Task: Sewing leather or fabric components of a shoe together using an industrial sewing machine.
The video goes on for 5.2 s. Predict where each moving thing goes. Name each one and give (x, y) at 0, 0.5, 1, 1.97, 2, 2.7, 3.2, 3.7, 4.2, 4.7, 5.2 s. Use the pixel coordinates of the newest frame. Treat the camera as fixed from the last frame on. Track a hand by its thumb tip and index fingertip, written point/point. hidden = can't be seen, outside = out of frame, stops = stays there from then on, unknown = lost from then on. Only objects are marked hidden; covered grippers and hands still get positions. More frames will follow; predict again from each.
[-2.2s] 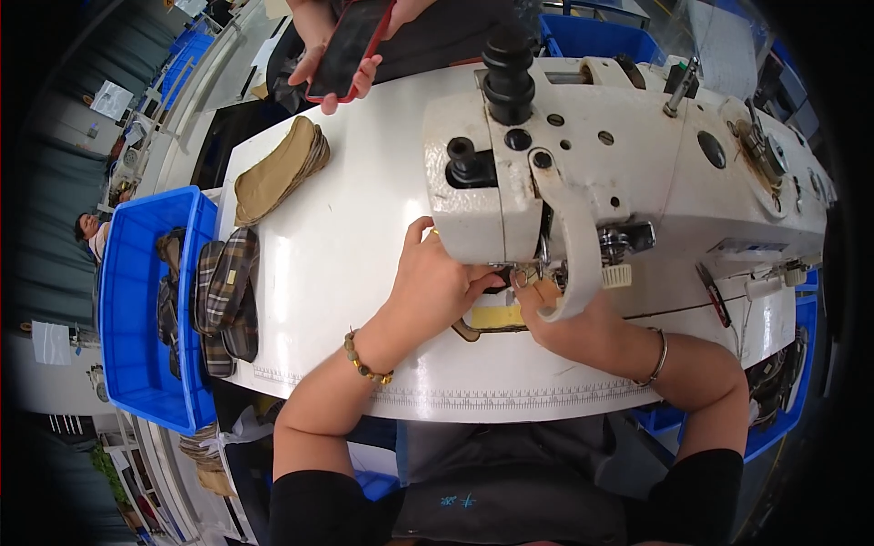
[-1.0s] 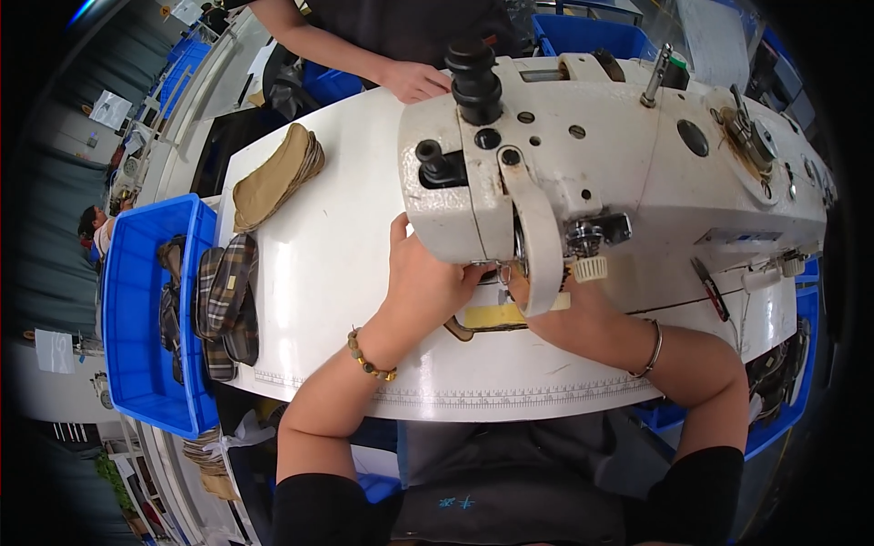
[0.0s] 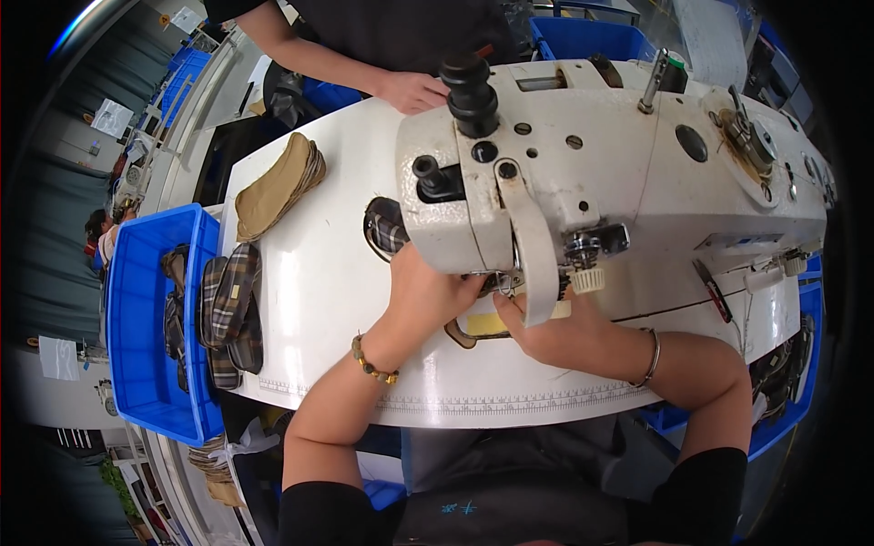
plaid fabric piece with tan lining: (392, 232) (395, 232) (404, 235) (407, 253) (406, 253) (404, 258) (400, 275) (398, 286) (399, 285) (393, 284) (399, 287)
left hand: (480, 271)/(485, 247) (487, 273)/(487, 246) (481, 274)/(482, 254) (475, 309)/(495, 286) (475, 310)/(494, 287) (471, 318)/(494, 291) (481, 309)/(486, 292) (487, 305)/(490, 297) (487, 303)/(485, 294) (473, 305)/(472, 298) (475, 306)/(489, 288)
right hand: (521, 316)/(499, 292) (520, 319)/(494, 291) (509, 321)/(502, 305) (510, 316)/(507, 309) (510, 318)/(508, 310) (502, 319)/(503, 311) (519, 321)/(506, 305) (524, 322)/(505, 291) (526, 316)/(510, 295) (524, 322)/(510, 299) (520, 315)/(504, 291)

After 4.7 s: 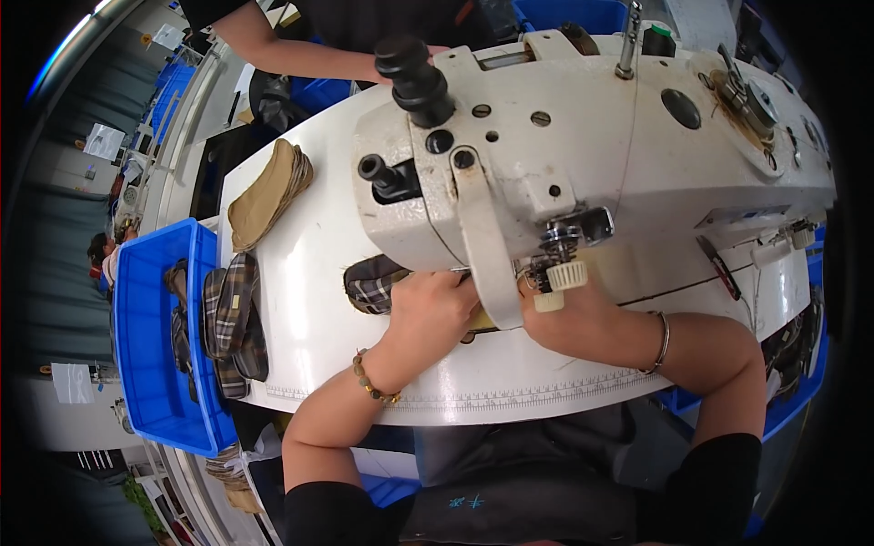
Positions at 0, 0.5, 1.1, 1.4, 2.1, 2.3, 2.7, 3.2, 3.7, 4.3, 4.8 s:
plaid fabric piece with tan lining: (388, 283) (395, 285) (395, 298) (383, 312) (459, 335) (468, 341) (472, 345) (441, 294) (456, 326) (474, 345) (454, 338)
left hand: (472, 298)/(470, 291) (473, 299)/(486, 279) (481, 294)/(479, 287) (482, 294)/(480, 282) (467, 306)/(464, 291) (480, 308)/(467, 298) (484, 308)/(472, 294) (424, 261)/(450, 249) (453, 278)/(439, 273) (464, 297)/(485, 278) (456, 291)/(478, 271)
right hand: (526, 312)/(508, 289) (520, 305)/(502, 281) (522, 302)/(506, 281) (524, 302)/(506, 286) (506, 287)/(506, 279) (501, 281)/(497, 274) (506, 283)/(490, 264) (517, 289)/(493, 277) (509, 291)/(510, 285) (505, 307)/(514, 298) (515, 326)/(493, 289)

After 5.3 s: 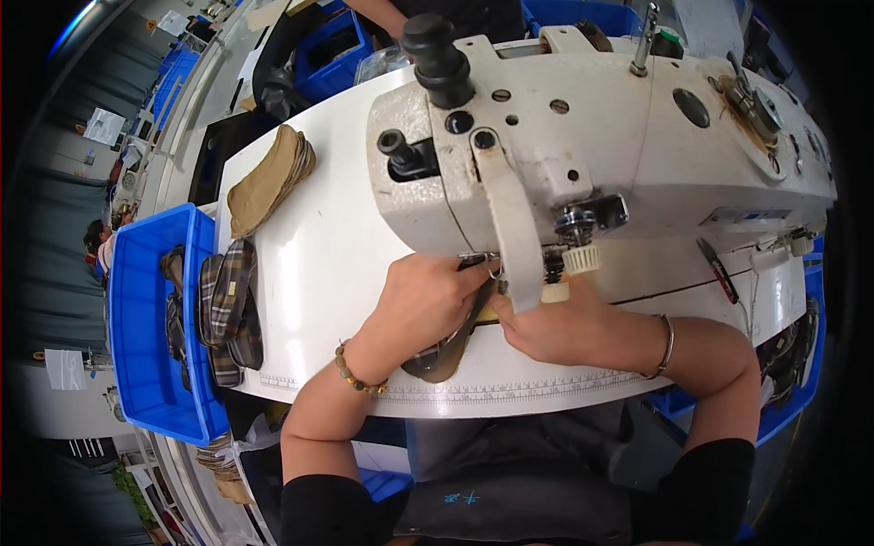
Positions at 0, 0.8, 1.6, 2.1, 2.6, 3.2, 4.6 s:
plaid fabric piece with tan lining: (451, 344) (463, 337) hidden hidden (453, 342) (480, 345) (489, 340)
left hand: (469, 288)/(489, 263) (463, 286)/(475, 270) (549, 252)/(565, 217) (494, 256)/(523, 219) (464, 297)/(476, 280) (487, 307)/(504, 284) (488, 309)/(502, 292)
right hand: (515, 322)/(496, 293) (508, 325)/(515, 319) (420, 267)/(427, 250) (485, 281)/(498, 270) (471, 364)/(476, 354) (491, 369)/(513, 349) (523, 366)/(516, 339)

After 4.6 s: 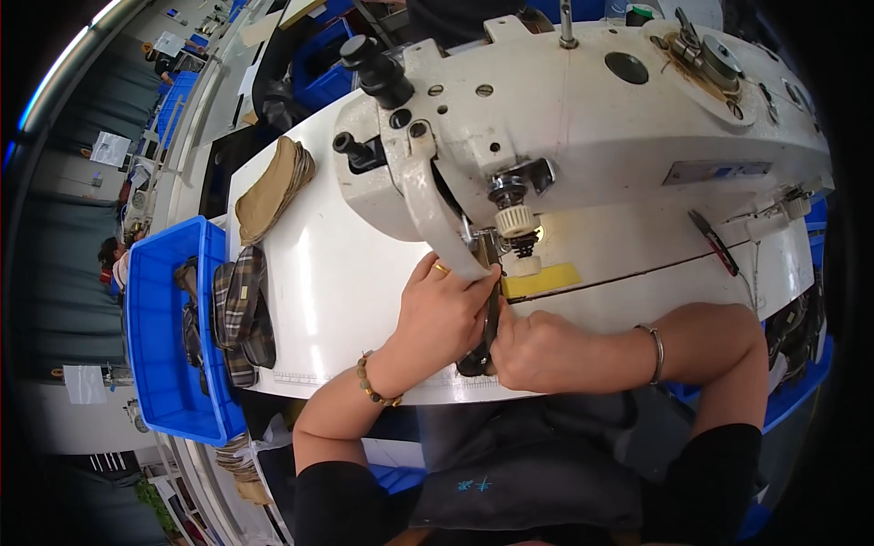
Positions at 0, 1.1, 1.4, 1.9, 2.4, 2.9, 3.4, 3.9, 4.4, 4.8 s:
plaid fabric piece with tan lining: (485, 328) (490, 314) (483, 300) (485, 290) (482, 271) (454, 250) (472, 262) (472, 262) (482, 268) (452, 262)
left hand: (482, 297)/(493, 279) (480, 308)/(497, 289) (476, 281)/(488, 266) (479, 294)/(488, 288) (475, 266)/(476, 259) (461, 296)/(470, 271) (470, 287)/(474, 266) (477, 290)/(486, 272) (470, 283)/(480, 261) (467, 269)/(470, 256)
right hand: (521, 352)/(512, 325) (521, 355)/(516, 328) (519, 324)/(509, 299) (517, 334)/(515, 311) (511, 300)/(515, 293) (515, 312)/(517, 304) (510, 319)/(496, 293) (512, 324)/(505, 304) (514, 302)/(502, 278) (513, 306)/(494, 278)

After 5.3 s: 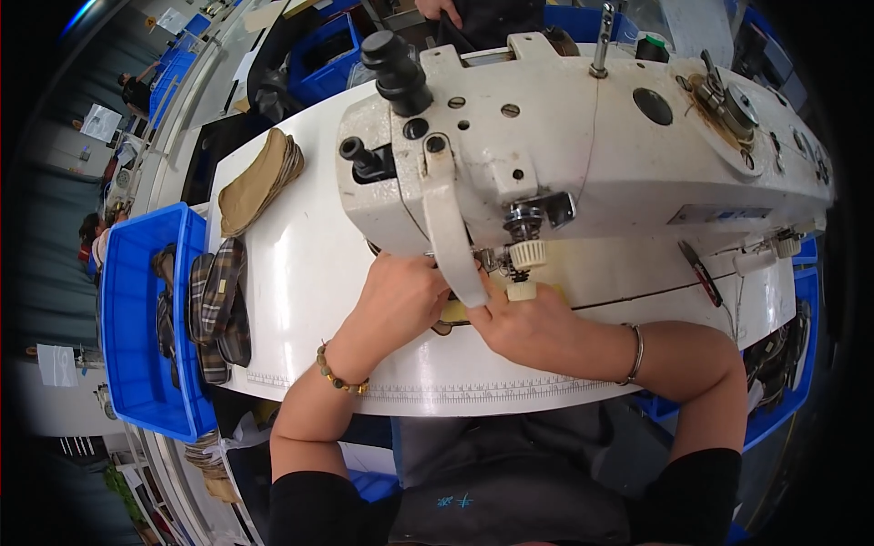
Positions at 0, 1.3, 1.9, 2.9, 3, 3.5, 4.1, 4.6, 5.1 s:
plaid fabric piece with tan lining: (374, 248) (392, 236) (381, 229) (400, 203) (400, 199) (389, 217) (374, 236) (367, 237) (374, 252)
right hand: (493, 318)/(481, 294) (504, 277)/(510, 264) (504, 296)/(501, 281) (498, 268)/(483, 253) (490, 268)/(484, 257) (507, 299)/(493, 281) (512, 293)/(493, 279) (491, 284)/(485, 273) (504, 308)/(498, 296)

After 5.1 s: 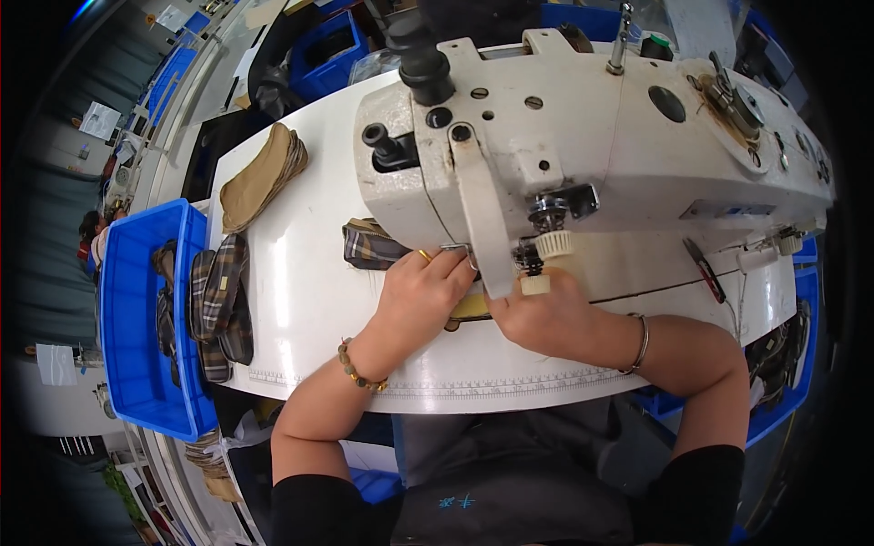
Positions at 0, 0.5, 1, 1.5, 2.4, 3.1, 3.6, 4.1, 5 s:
plaid fabric piece with tan lining: (380, 247) (390, 252) (377, 267) (574, 465) (777, 360) (754, 394) (751, 417) (751, 458) (751, 458)
left hand: (455, 282)/(469, 259) (452, 278)/(465, 262) (438, 266)/(447, 260) (468, 353)/(494, 355) (512, 346)/(509, 313) (516, 343)/(513, 316) (529, 343)/(518, 319) (516, 343)/(502, 326) unknown
right hand: (510, 304)/(504, 292) (503, 313)/(513, 317) (496, 307)/(499, 304) (492, 329)/(495, 329) (731, 331)/(751, 321) (703, 397)/(728, 368) (707, 382)/(720, 371) (696, 381)/(703, 388) unknown

